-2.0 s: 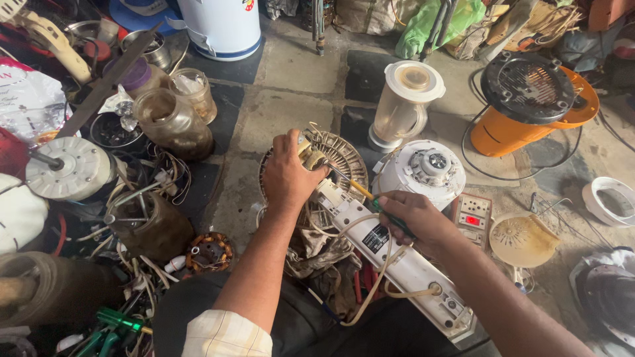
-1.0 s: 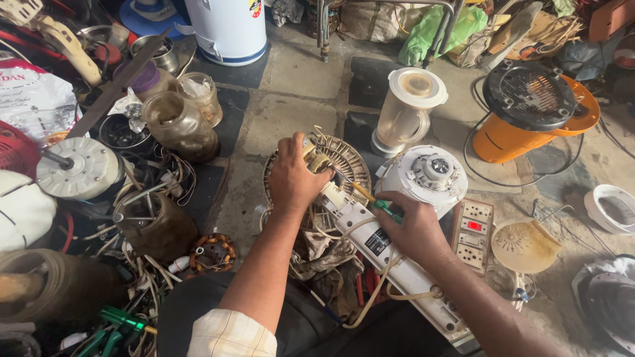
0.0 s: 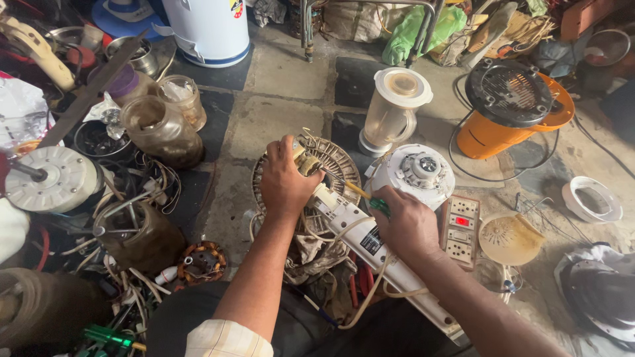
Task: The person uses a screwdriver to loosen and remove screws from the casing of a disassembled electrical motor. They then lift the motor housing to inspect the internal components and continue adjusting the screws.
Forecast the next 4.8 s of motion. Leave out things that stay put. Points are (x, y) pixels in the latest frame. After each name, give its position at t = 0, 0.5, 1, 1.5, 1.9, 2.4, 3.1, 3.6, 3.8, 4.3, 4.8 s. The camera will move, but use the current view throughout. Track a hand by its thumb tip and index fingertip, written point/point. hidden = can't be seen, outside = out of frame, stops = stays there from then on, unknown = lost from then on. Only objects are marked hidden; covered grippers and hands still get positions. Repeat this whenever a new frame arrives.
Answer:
green-handled screwdriver with yellow shaft: (369, 199) (370, 195) (369, 192) (370, 198) (360, 190) (355, 185) (340, 163) (340, 163) (337, 165) stops
left hand: (321, 173)/(290, 137) (318, 175)/(288, 131) (318, 175)/(288, 130) (322, 173)/(299, 137) (322, 171)/(298, 136) (321, 170)/(297, 136) (320, 167)/(296, 135) (299, 170)/(297, 134) (296, 171)/(298, 135) (311, 174)/(297, 137) (312, 172)/(298, 135)
right hand: (372, 208)/(379, 197) (373, 211)/(384, 199) (372, 197)/(376, 189) (362, 206)/(369, 192) (353, 194)/(365, 191) (350, 190)/(354, 180) (323, 167)/(329, 162) (325, 167)/(337, 163) (323, 169)/(332, 158) (319, 167)/(332, 164) (320, 168)/(327, 163)

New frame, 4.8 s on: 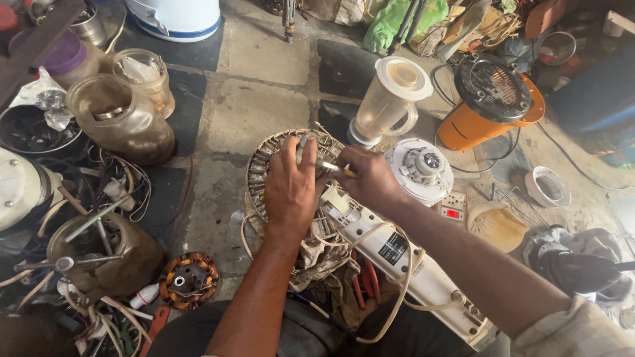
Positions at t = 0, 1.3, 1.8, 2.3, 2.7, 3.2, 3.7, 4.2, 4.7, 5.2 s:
green-handled screwdriver with yellow shaft: (349, 173) (356, 172) (356, 177) (410, 191) (487, 237) (545, 273) (506, 287) (440, 329) (339, 315) (219, 204)
fan motor with attached white base and cord: (314, 160) (311, 162) (303, 164) (292, 164) stops
left hand: (319, 177)/(309, 136) (332, 183)/(311, 143) (327, 183)/(330, 175) (303, 210)/(298, 204) (293, 214)/(290, 208) (295, 217)/(293, 205) (289, 216)/(283, 209) (373, 321)/(382, 294) (346, 314)/(348, 309) (235, 211)/(237, 221)
right hand: (332, 174)/(341, 168) (337, 177)/(337, 171) (339, 181)/(335, 170) (384, 194)/(388, 189) (457, 216)/(460, 211) (515, 251)/(512, 243) (465, 273)/(467, 262) (403, 337)/(403, 320) (423, 209)/(415, 190) (332, 180)/(334, 175)

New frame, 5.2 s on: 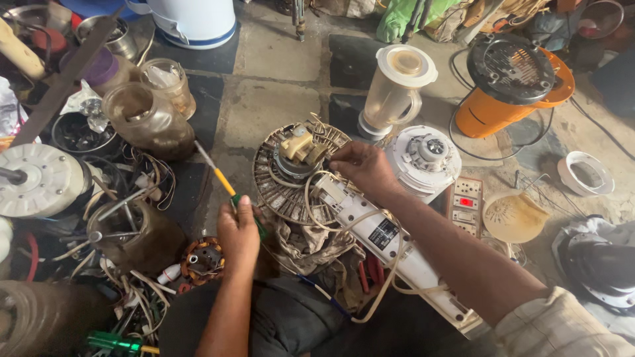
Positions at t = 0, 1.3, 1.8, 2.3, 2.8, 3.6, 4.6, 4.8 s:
green-handled screwdriver with yellow shaft: (231, 192) (240, 188) (240, 187) (240, 186) (240, 186) (300, 229) (326, 296) (320, 286)
left hand: (245, 198)/(248, 207) (255, 197)/(256, 205) (255, 196)/(256, 207) (256, 197)/(257, 207) (256, 197)/(257, 208) (298, 236)/(324, 225) (317, 297)/(333, 271) (303, 306)/(344, 286)
right hand: (333, 166)/(335, 162) (331, 156)/(335, 156) (329, 159)/(335, 155) (326, 157)/(329, 155) (329, 153)/(329, 165) (331, 290)/(329, 249) (346, 337)/(346, 314) (343, 331)/(342, 307)

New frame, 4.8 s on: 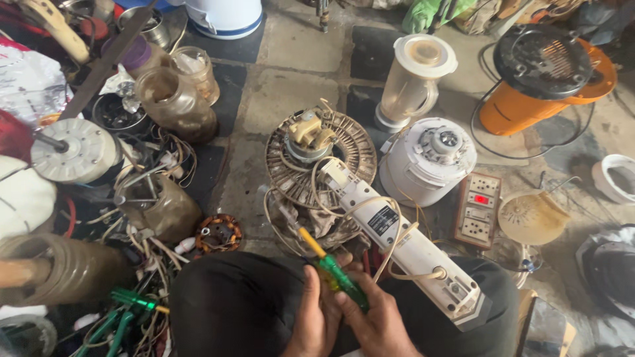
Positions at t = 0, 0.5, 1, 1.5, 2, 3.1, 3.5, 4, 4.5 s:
green-handled screwdriver with yellow shaft: (322, 256) (373, 258) (510, 272) (446, 182) (323, 109) (515, 109) (529, 164) (490, 191) (516, 226)
fan motor with attached white base and cord: (309, 137) (309, 137) (309, 137) (309, 137) (307, 126) (408, 92) (447, 141) (441, 167) (475, 176)
small yellow-handled tool: (332, 285) (242, 187) hidden hidden hidden hidden hidden hidden hidden
left hand: (305, 270)/(345, 258) (257, 186)/(254, 191) (259, 223)/(257, 228) (265, 151)/(258, 156) (292, 140)/(285, 136) (379, 148)/(346, 77) (407, 191)/(408, 133) (459, 115)/(444, 97) (453, 137)/(459, 106)
right hand: (340, 298)/(342, 278) (361, 297)/(360, 283) (513, 247)/(501, 263) (416, 184)/(424, 167) (301, 137)/(330, 109) (437, 130)/(466, 102) (461, 184)/(479, 144) (440, 212)/(448, 173) (503, 205)/(499, 190)

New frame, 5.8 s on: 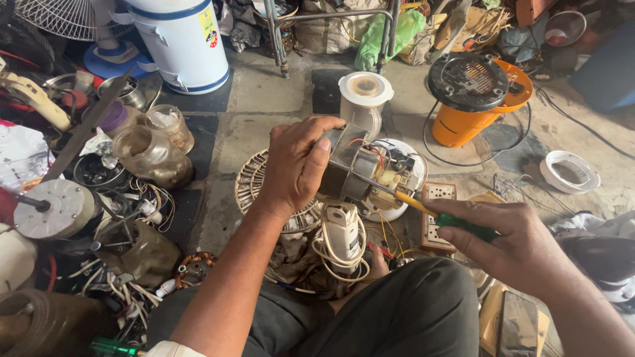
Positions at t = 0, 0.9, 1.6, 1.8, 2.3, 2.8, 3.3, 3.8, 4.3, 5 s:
green-handled screwdriver with yellow shaft: (435, 214) (431, 216) (449, 201) (448, 188) (451, 181) (455, 190) (456, 184) (447, 190) (447, 201) (447, 200)
fan motor with attached white base and cord: (359, 171) (366, 172) (372, 168) (374, 158) (370, 160) (376, 164) (374, 163) (334, 158) (354, 173) (366, 171)
left hand: (327, 142)/(340, 122) (332, 139)/(347, 123) (346, 134)/(357, 124) (347, 136)/(344, 125) (344, 158)/(341, 146) (349, 161)/(348, 150) (344, 162)/(341, 153) (321, 163)/(316, 155) (332, 180)/(323, 167) (338, 173)/(333, 165)
right hand: (441, 236)/(432, 202) (449, 228)/(419, 206) (473, 212)/(472, 190) (524, 186)/(503, 171) (523, 168)/(508, 169) (524, 195)/(506, 178) (519, 196)/(508, 172) (502, 192)/(493, 180) (510, 207)/(501, 189) (523, 207)/(499, 190)

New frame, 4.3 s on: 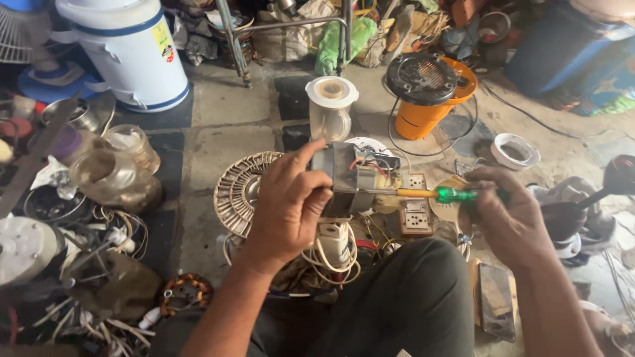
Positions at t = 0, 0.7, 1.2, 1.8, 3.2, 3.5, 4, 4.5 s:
green-handled screwdriver with yellow shaft: (435, 194) (436, 194) (435, 193) (421, 184) (456, 191) (444, 202) (408, 205) (448, 200)
fan motor with attached white base and cord: (355, 180) (364, 177) (363, 174) (369, 173) (364, 172) (365, 173) stops
left hand: (334, 190)/(324, 178) (338, 182)/(332, 175) (336, 180)/(331, 173) (343, 178)/(338, 172) (337, 180)/(334, 172) (333, 178)/(332, 172) (342, 181)/(338, 172) (337, 179)/(333, 171)
right hand: (491, 192)/(480, 177) (503, 191)/(480, 178) (442, 213)/(432, 174) (432, 193)/(431, 180) (419, 193)/(412, 180) (420, 192)/(418, 171) (373, 198)/(377, 174) (424, 178)/(426, 175)

